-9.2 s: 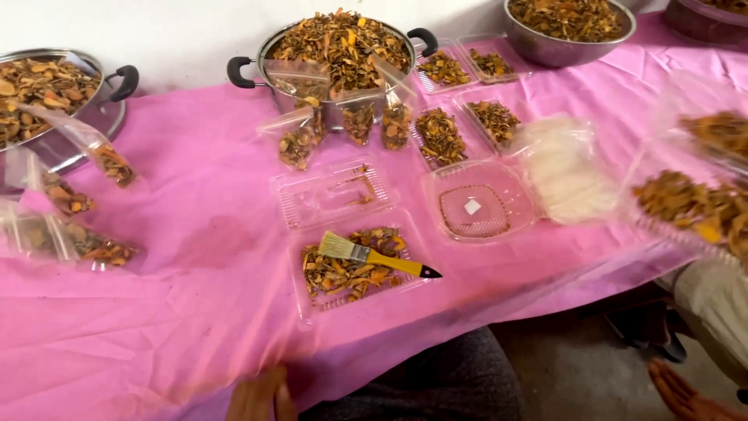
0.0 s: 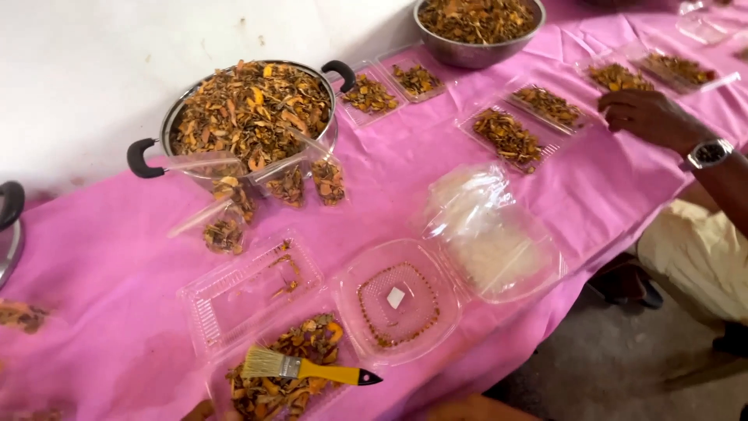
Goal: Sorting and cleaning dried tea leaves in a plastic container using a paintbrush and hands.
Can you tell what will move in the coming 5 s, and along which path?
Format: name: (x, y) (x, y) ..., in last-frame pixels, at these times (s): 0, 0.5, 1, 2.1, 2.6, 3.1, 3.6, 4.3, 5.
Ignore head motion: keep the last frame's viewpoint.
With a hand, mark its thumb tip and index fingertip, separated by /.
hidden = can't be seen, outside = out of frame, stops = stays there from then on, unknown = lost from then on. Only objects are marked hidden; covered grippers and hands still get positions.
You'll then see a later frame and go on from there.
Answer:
yellow-handled paintbrush: (310, 370) (310, 370) (310, 370) (401, 355) (462, 354) (426, 334) (322, 409) (347, 356) (383, 265)
rectangular clear clamshell container of dried leaves: (271, 336) (281, 323) (296, 322) (287, 342) stops
orange-brown dried leaf piece: hidden hidden hidden hidden hidden hidden (301, 335) (295, 332) (396, 244)

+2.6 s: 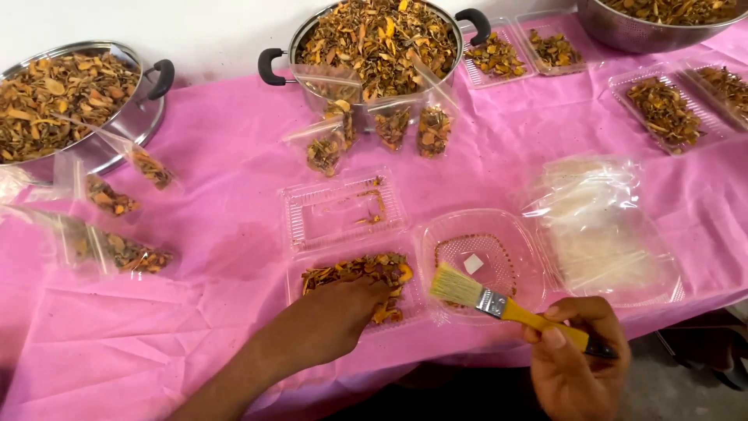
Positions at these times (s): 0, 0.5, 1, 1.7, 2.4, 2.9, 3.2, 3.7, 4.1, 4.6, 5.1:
yellow-handled paintbrush: (520, 313) (486, 287) (389, 301) (412, 277) (475, 205) (478, 270) (512, 275) (392, 271) (390, 276) (387, 282) (381, 270)
orange-brown dried leaf piece: hidden hidden (360, 258) (356, 254) (475, 205) stops
yellow-brown dried leaf piece: hidden hidden hidden hidden hidden hidden hidden (353, 247) (343, 233) (345, 236) (350, 244)
left hand: (363, 308)/(387, 303) (364, 265)/(369, 273) (341, 256)/(343, 265) (333, 246)/(341, 259) (349, 282)/(350, 286) (363, 302)/(390, 300) (382, 294)/(390, 292) (346, 254)/(344, 264) (342, 242)/(333, 256) (340, 240)/(339, 254) (348, 246)/(346, 259)
right hand: (549, 333)/(551, 317) (524, 295)/(518, 283) (428, 318)/(413, 301) (424, 312)/(411, 306) (461, 236)/(458, 227) (532, 338)/(495, 284) (556, 318)/(514, 282) (455, 288)/(424, 278) unknown

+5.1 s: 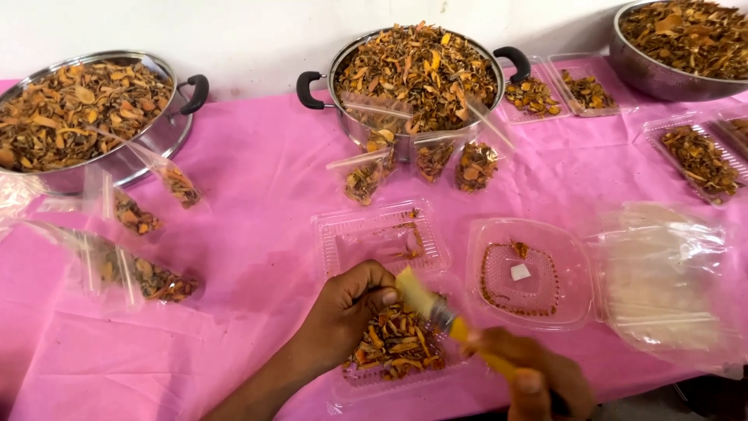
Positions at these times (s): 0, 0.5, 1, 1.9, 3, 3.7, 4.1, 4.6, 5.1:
yellow-handled paintbrush: (471, 338) (450, 291) (454, 306) hidden (543, 252) (502, 343) (483, 373) (485, 375) (458, 299)
yellow-brown dried leaf piece: (397, 288) (419, 308) (413, 311) (398, 295) hidden (510, 255) stops
left hand: (395, 290)/(391, 302) (406, 320)/(412, 328) (399, 307)/(400, 323) (394, 294)/(386, 312) (375, 330)/(385, 332) (386, 349)/(383, 360) (396, 327)/(394, 335) (396, 309)/(387, 324) (405, 325)/(397, 337)
right hand: (533, 371)/(485, 339) (442, 327)/(436, 299) (448, 338)/(427, 332) unknown

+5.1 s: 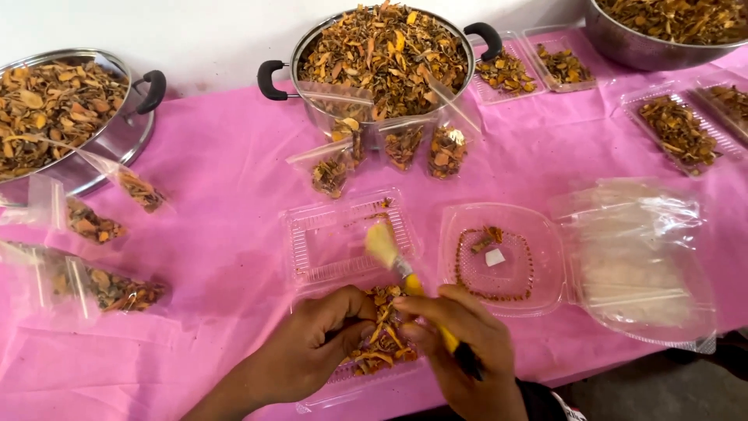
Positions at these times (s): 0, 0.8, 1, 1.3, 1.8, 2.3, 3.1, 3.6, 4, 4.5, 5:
yellow-handled paintbrush: (420, 295) (407, 316) (394, 322) (439, 345) (450, 347) (461, 268) (471, 334) (419, 308) (421, 300) (408, 294) (475, 302)
slender orange dried leaf piece: (390, 313) (378, 330) (374, 335) (357, 308) (359, 295) (426, 291) (505, 292) stops
left hand: (370, 323)/(363, 336) (365, 324)/(366, 340) (369, 331)/(361, 348) (357, 303)/(340, 321) (359, 300)/(348, 317) (369, 313)/(373, 309) (353, 339)/(353, 340) (367, 333)/(359, 339) (373, 318)/(372, 329) (373, 330)/(376, 340) (363, 308)/(361, 321)
right hand: (411, 330)/(406, 306) (403, 361)/(385, 355) (386, 371)/(377, 357) (453, 371)/(443, 341) (469, 374)/(442, 353) (435, 297)/(432, 291) (477, 360)/(442, 313) (393, 338)/(391, 316) (399, 315)/(397, 317) (385, 312)/(384, 313) (468, 314)/(447, 296)

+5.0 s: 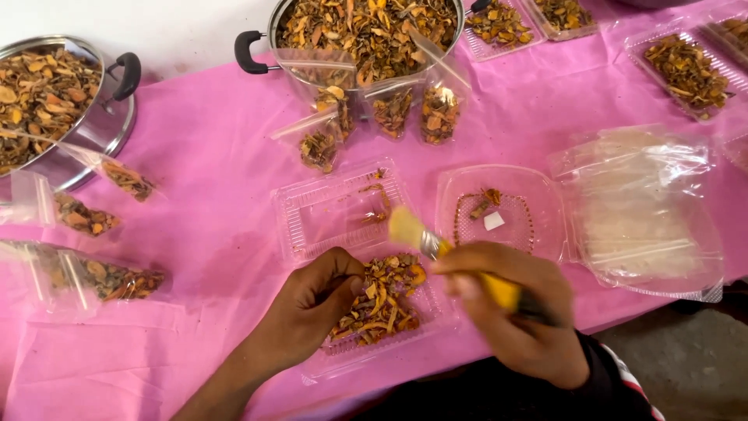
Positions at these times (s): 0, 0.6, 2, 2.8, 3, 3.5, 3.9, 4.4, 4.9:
yellow-handled paintbrush: (467, 269) (436, 330) (398, 286) (455, 284) (452, 309) (420, 289) (435, 267) (521, 218) (467, 292)
left hand: (359, 282)/(358, 296) (350, 286)/(362, 266) (369, 311)/(365, 310) (361, 299)/(349, 310) (358, 295)/(353, 306) (361, 293)/(353, 307) (369, 303)/(367, 314) (380, 286)/(370, 299) (363, 299)/(364, 306)
right hand: (461, 281)/(440, 265) (457, 342)/(427, 322) (385, 314)/(376, 295) (462, 306)/(439, 277) (479, 311)/(445, 297) (427, 315)/(405, 292) (416, 303)/(409, 279) (485, 248)/(490, 242) (468, 305)/(450, 287)

